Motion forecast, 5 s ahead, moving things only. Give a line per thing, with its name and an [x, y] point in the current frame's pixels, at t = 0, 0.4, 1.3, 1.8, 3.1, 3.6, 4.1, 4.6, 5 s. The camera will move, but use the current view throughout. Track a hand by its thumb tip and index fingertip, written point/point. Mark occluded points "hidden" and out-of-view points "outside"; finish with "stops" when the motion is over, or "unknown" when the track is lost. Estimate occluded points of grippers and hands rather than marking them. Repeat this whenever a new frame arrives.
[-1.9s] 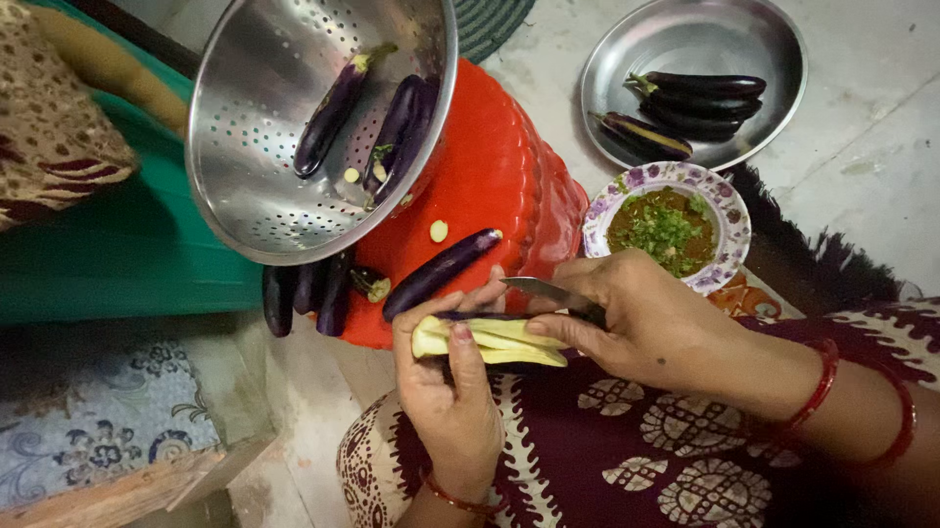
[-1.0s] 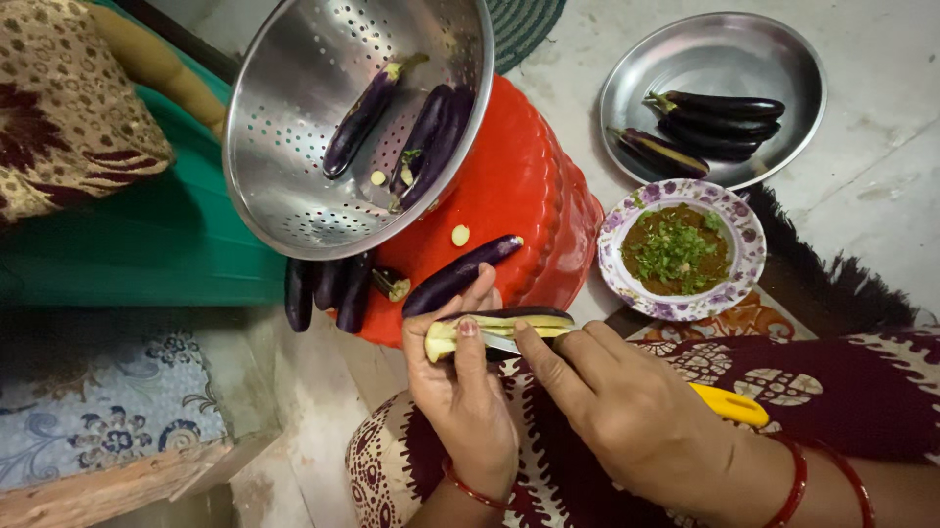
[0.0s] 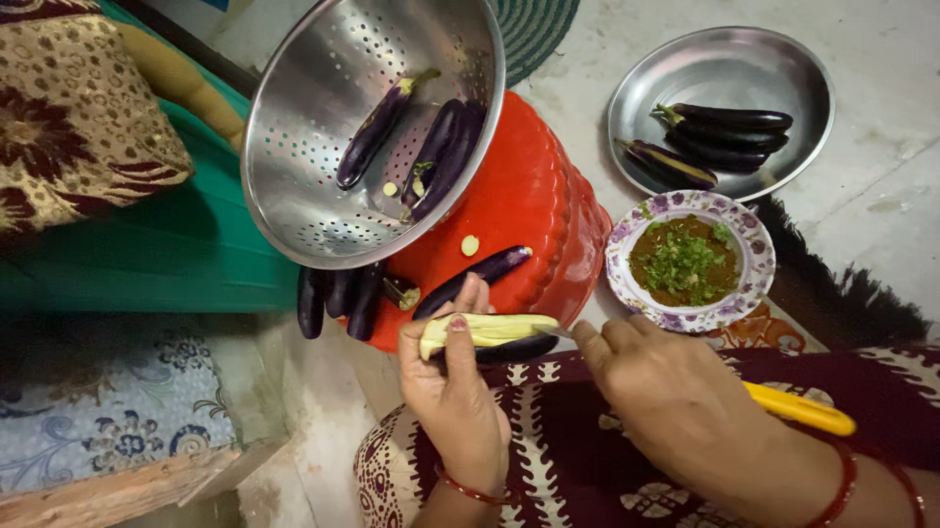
slit purple eggplant: [491, 337] [494, 343] [518, 350] [524, 355] [526, 357] [513, 351] [526, 344] [522, 356] [521, 350]
yellow-handled knife: [690, 380] [721, 376] [619, 318] [616, 323] [618, 321] [624, 341] [625, 339] [605, 347] [579, 345]
left hand: [455, 318]/[456, 312] [457, 317]/[462, 315] [497, 319]/[496, 318] [512, 326]/[502, 324] [514, 328]/[506, 326] [498, 323]/[491, 315] [520, 341]/[495, 267] [521, 345]/[495, 268] [533, 342]/[484, 262]
right hand: [623, 380]/[583, 321] [630, 372]/[610, 342] [558, 349]/[554, 342] [559, 352]/[561, 351] [570, 343]/[572, 343] [584, 369]/[564, 358] [548, 337]/[563, 368] [559, 361]/[590, 383] [549, 360]/[559, 362]

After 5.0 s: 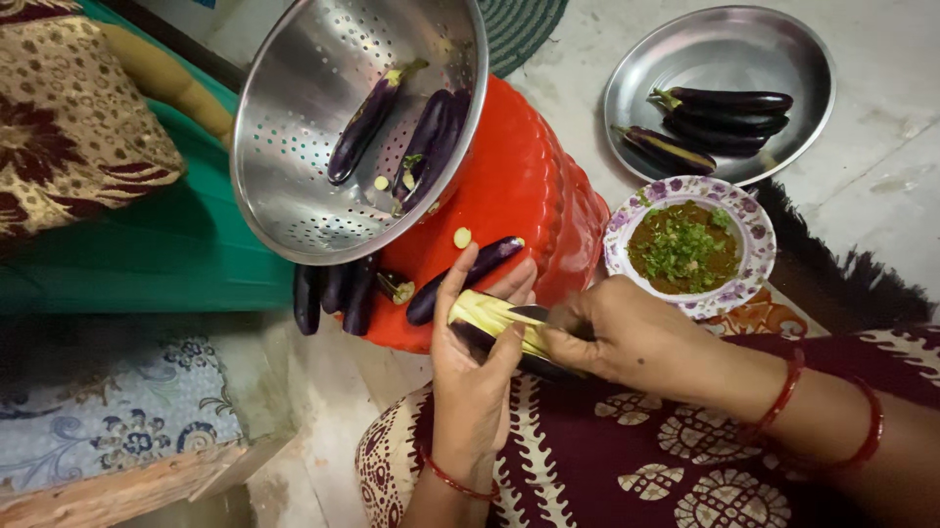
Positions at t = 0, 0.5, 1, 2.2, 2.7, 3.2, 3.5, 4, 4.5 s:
slit purple eggplant: [514, 333] [512, 340] [498, 326] [490, 298] [511, 302] [513, 307] [512, 309] [513, 312] [515, 324]
yellow-handled knife: [573, 326] [559, 326] [567, 335] [560, 317] [674, 306] [678, 311] [662, 312] [649, 317] [635, 282]
left hand: [525, 324]/[473, 246] [521, 330]/[456, 240] [521, 324]/[476, 264] [512, 312]/[480, 270] [523, 312]/[513, 285] [518, 317]/[489, 258] [516, 316]/[493, 258] [514, 313]/[504, 264] [517, 318]/[516, 273]
right hand: [543, 342]/[554, 344] [549, 346]/[562, 359] [534, 342]/[544, 330] [564, 316]/[566, 329] [531, 326]/[564, 287] [544, 326]/[569, 285] [535, 334]/[567, 300] [526, 334]/[579, 325] [554, 352]/[574, 323]

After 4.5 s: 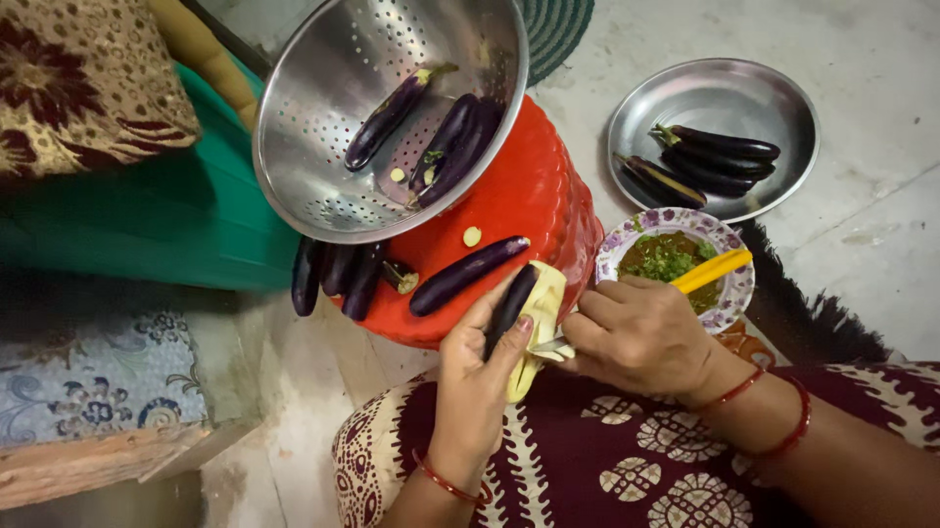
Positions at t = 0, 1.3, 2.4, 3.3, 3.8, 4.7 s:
slit purple eggplant: [524, 324] [353, 322] [519, 316] [511, 314] [528, 312] [533, 319]
yellow-handled knife: [646, 299] [561, 248] [604, 306] [591, 299] [536, 324] [537, 325]
left hand: [529, 318]/[531, 276] [355, 323]/[326, 285] [490, 292]/[489, 287] [496, 298]/[485, 262] [529, 310]/[510, 264] [509, 295]/[513, 277]
right hand: [558, 357]/[583, 331] [442, 272]/[485, 261] [565, 313]/[570, 313] [600, 322]/[590, 288] [575, 364]/[545, 306] [582, 377]/[563, 325]

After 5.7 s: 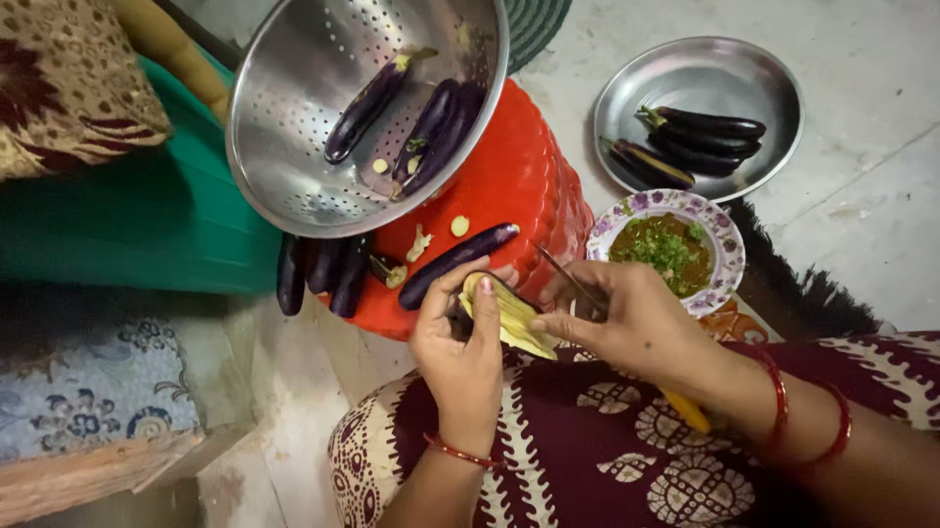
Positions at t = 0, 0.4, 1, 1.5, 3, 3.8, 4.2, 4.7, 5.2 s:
slit purple eggplant: [508, 314] [513, 327] [526, 324] [530, 332] [521, 319] [518, 317] [522, 327] [534, 334] [534, 357]
yellow-handled knife: [620, 331] [609, 347] [624, 350] [609, 345] [545, 357] [563, 333] [591, 314] [606, 305] [606, 320]
left hand: [489, 286]/[487, 266] [496, 286]/[492, 262] [520, 301]/[499, 252] [520, 311]/[505, 263] [483, 293]/[477, 288] [485, 300]/[472, 291] [492, 302]/[477, 293] [543, 322]/[519, 279] [534, 333]/[519, 268]
right hand: [540, 327]/[546, 305] [538, 316]/[541, 334] [544, 317]/[541, 326] [542, 311]/[538, 327] [577, 397]/[567, 370] [606, 373]/[593, 354] [602, 348]/[599, 317] [554, 322]/[552, 311] [555, 334]/[557, 340]

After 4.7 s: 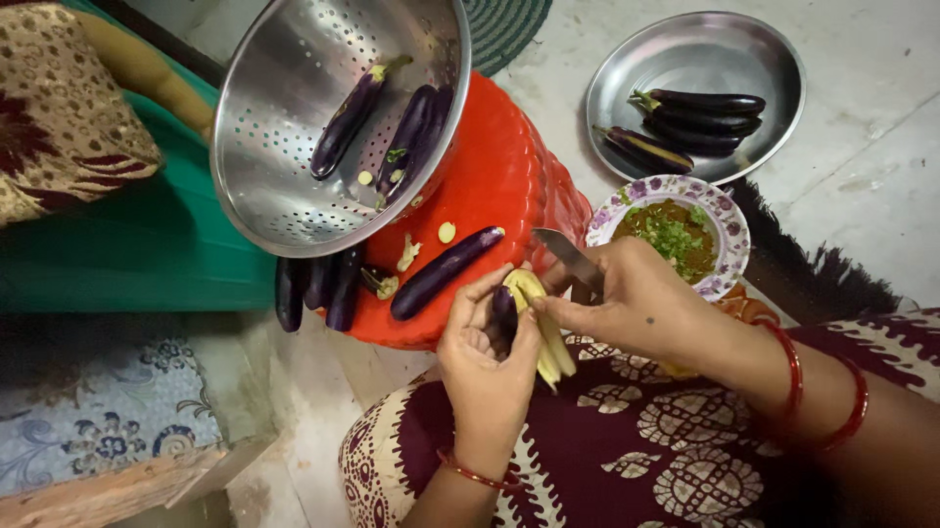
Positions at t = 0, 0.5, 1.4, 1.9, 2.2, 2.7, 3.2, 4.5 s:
slit purple eggplant: [529, 324] [539, 345] [520, 346] [518, 344] [515, 348] [485, 284] [436, 293] [468, 309]
yellow-handled knife: [599, 286] [603, 301] [605, 296] [604, 295] [603, 293] [608, 287] [611, 325] [638, 292]
left hand: [536, 311]/[507, 270] [529, 323]/[507, 259] [534, 335]/[533, 291] [529, 337]/[526, 291] [533, 334]/[522, 286] [465, 308]/[400, 253] [453, 281]/[423, 267] [490, 292]/[456, 275]
right hand: [547, 309]/[546, 298] [551, 321]/[555, 326] [544, 310]/[532, 308] [545, 308]/[529, 306] [540, 318]/[541, 315] [555, 253]/[547, 261] [572, 254]/[547, 263] [525, 335]/[573, 320]

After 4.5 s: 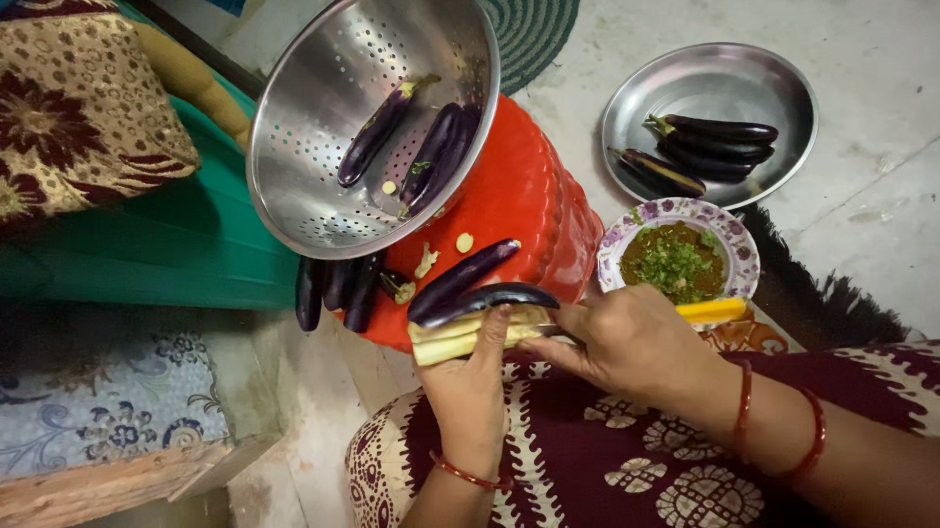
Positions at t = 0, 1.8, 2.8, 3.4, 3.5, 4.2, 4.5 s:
slit purple eggplant: [482, 323] hidden [772, 114] [768, 155] stops
yellow-handled knife: [646, 318] [610, 183] hidden [694, 326] [696, 314] [704, 239] [595, 338]
purple eggplant with long stem: [376, 133] [376, 133] [376, 133] [414, 121] [374, 103] [317, 390] [349, 379]
right hand: [534, 352]/[580, 341] [403, 426]/[457, 361] [805, 112]/[828, 100] [692, 322]/[688, 322] [695, 317]/[694, 314] [720, 284]/[719, 281] [609, 350]/[603, 347]

